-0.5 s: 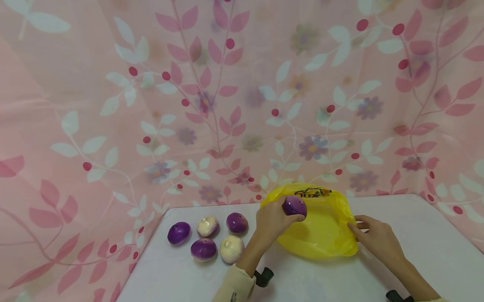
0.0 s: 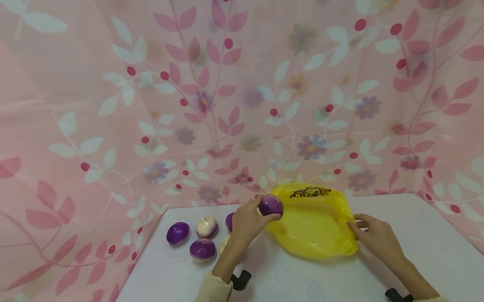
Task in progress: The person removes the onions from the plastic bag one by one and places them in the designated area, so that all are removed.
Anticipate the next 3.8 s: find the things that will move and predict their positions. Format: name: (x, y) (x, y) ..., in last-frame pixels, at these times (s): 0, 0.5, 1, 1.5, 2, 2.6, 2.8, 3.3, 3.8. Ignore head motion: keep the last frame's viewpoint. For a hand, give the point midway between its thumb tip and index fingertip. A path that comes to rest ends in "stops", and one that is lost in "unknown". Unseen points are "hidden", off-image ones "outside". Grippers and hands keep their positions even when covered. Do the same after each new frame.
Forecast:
purple onion: (271, 207) (247, 214) (218, 220) (193, 228) (175, 239) (173, 250) (175, 252) (177, 255) (177, 256)
left hand: (271, 207) (246, 213) (216, 220) (190, 229) (173, 239) (168, 251) (169, 254) (171, 257) (170, 258)

